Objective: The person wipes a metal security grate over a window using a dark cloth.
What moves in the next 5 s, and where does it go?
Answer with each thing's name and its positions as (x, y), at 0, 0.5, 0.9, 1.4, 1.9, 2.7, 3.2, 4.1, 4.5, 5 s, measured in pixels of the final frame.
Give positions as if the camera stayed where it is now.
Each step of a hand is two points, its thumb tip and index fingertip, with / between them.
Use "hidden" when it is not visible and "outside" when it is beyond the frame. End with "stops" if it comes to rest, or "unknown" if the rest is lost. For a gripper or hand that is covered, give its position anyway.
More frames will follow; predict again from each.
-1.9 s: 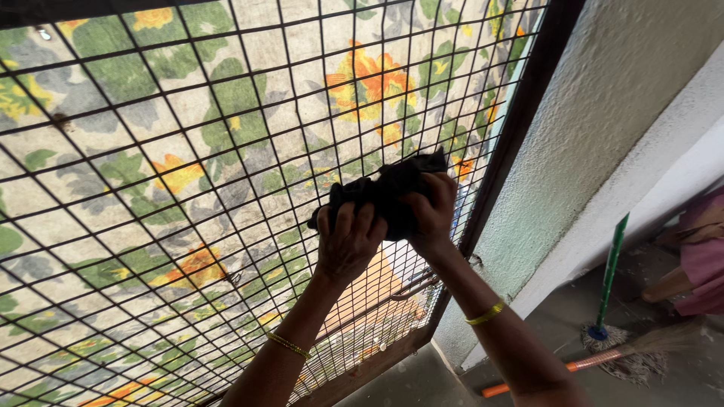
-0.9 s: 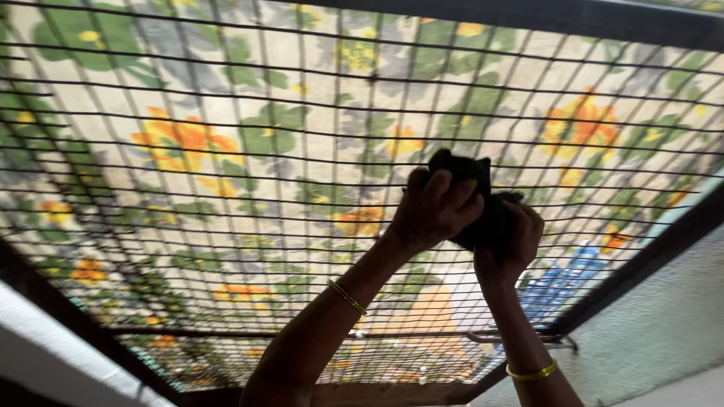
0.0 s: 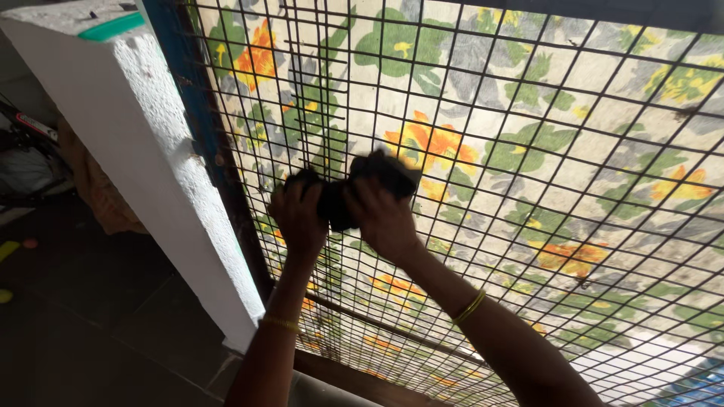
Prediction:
dark cloth: (345, 192) (412, 205) (591, 169) (648, 155) (479, 92) (477, 106) (459, 146) (526, 200) (578, 194) (674, 220)
left hand: (323, 198)/(318, 182) (402, 207)/(393, 192) (565, 185)/(592, 167) (624, 150)/(640, 137) (412, 96)/(429, 59) (426, 86)/(431, 77) (405, 144)/(416, 133) (513, 203)/(514, 200) (577, 194)/(587, 185) (678, 230)/(683, 222)
right hand: (362, 211)/(350, 185) (426, 220)/(430, 210) (606, 213)/(607, 209) (677, 174)/(691, 175) (503, 111)/(518, 62) (510, 118)/(505, 94) (481, 171)/(481, 151) (567, 224)/(561, 205) (621, 228)/(614, 216) (697, 253)/outside

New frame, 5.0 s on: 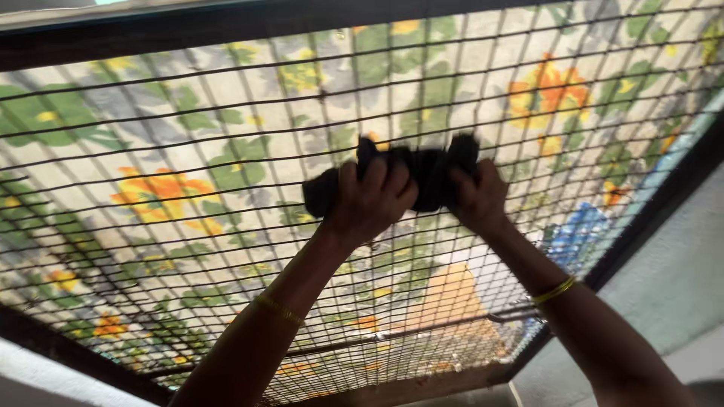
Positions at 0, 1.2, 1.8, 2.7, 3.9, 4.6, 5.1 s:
dark cloth: (409, 176) (444, 213) (480, 98) (492, 154) (373, 187) (221, 306) (118, 195)
left hand: (402, 189)/(400, 182) (441, 213)/(439, 211) (476, 86)/(476, 84) (491, 157)/(489, 140) (344, 199)/(337, 201) (201, 325)/(199, 323) (94, 215)/(63, 193)
right hand: (446, 190)/(452, 170) (482, 226)/(481, 224) (527, 90)/(536, 74) (524, 155)/(539, 139) (371, 189)/(383, 171) (242, 326)/(220, 318) (177, 201)/(164, 183)

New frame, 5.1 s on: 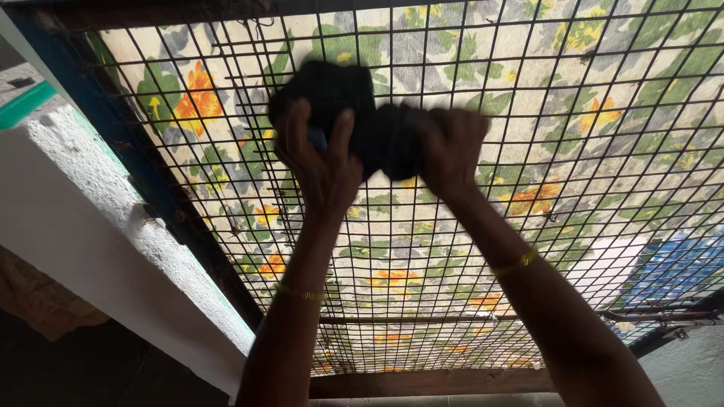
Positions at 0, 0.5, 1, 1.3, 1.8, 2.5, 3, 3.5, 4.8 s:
dark cloth: (368, 122) (384, 226) (392, 138) (382, 155) (405, 186) (616, 80) outside outside (398, 90)
left hand: (340, 140)/(343, 112) (369, 245)/(370, 236) (370, 149)/(371, 137) (374, 197)/(370, 177) (406, 204)/(399, 195) (643, 94)/(634, 102) outside outside (343, 135)/(354, 105)
right hand: (405, 137)/(409, 115) (401, 247)/(392, 232) (411, 133)/(407, 116) (401, 169)/(389, 151) (430, 202)/(414, 183) (645, 109)/(671, 89) outside outside (391, 125)/(384, 92)

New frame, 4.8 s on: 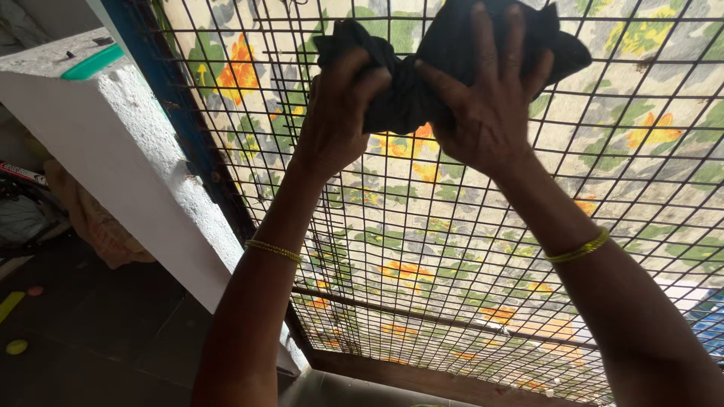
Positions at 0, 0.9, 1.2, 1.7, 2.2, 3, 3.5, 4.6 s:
dark cloth: (436, 68) (395, 192) (385, 126) (371, 164) (296, 83) (255, 74) (267, 141) (317, 213)
left hand: (374, 110)/(387, 78) (370, 224)/(378, 195) (346, 148)/(364, 122) (334, 193)/(346, 163) (255, 114)/(270, 80) (225, 112)/(227, 71) (244, 170)/(244, 139) (292, 243)/(292, 218)
right hand: (424, 104)/(420, 69) (403, 221)/(390, 206) (393, 152)/(381, 141) (376, 194)/(362, 179) (317, 117)/(294, 95) (275, 100)/(251, 80) (286, 161)/(270, 149) (327, 228)/(309, 216)

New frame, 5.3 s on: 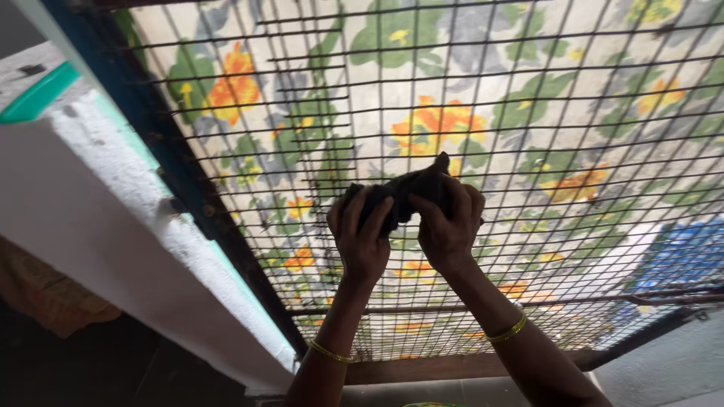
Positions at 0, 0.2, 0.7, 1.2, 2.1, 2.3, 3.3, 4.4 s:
dark cloth: (402, 197) (415, 244) (492, 146) (502, 248) (613, 205) (685, 108) (708, 164) (447, 33)
left hand: (375, 224)/(388, 201) (394, 273)/(402, 250) (455, 194)/(482, 165) (483, 271)/(499, 251) (590, 232)/(621, 211) (661, 145)/(694, 121) (718, 188)/(721, 168) (396, 84)/(399, 77)
right hand: (419, 209)/(410, 198) (433, 255)/(420, 243) (518, 162)/(510, 157) (514, 261)/(504, 249) (634, 199)/(620, 189) (684, 122)/(703, 109) (710, 187)/outside (487, 67)/(459, 49)

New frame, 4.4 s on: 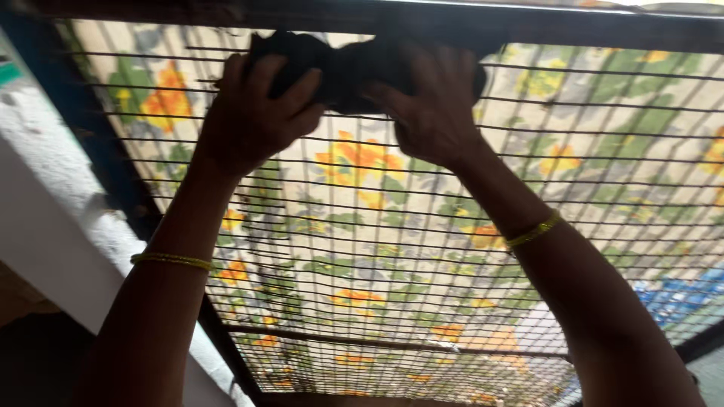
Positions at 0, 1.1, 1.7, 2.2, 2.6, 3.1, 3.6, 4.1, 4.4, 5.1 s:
dark cloth: (356, 70) (293, 180) (295, 234) (357, 82) (360, 195) (372, 247) (469, 106) (445, 230) (480, 237) (564, 268)
left hand: (309, 115)/(311, 109) (260, 220)/(257, 215) (265, 246)/(260, 243) (320, 113)/(323, 104) (335, 209)/(328, 210) (347, 260)/(349, 257) (421, 138)/(429, 133) (431, 248)/(427, 248) (463, 255)/(461, 249) (553, 281)/(549, 274)
right hand: (401, 105)/(367, 87) (306, 201)/(283, 190) (321, 249)/(306, 243) (392, 103)/(370, 89) (382, 207)/(368, 199) (397, 265)/(384, 256) (503, 121)/(490, 109) (474, 255)/(465, 250) (509, 260)/(529, 229) (585, 294)/(573, 283)

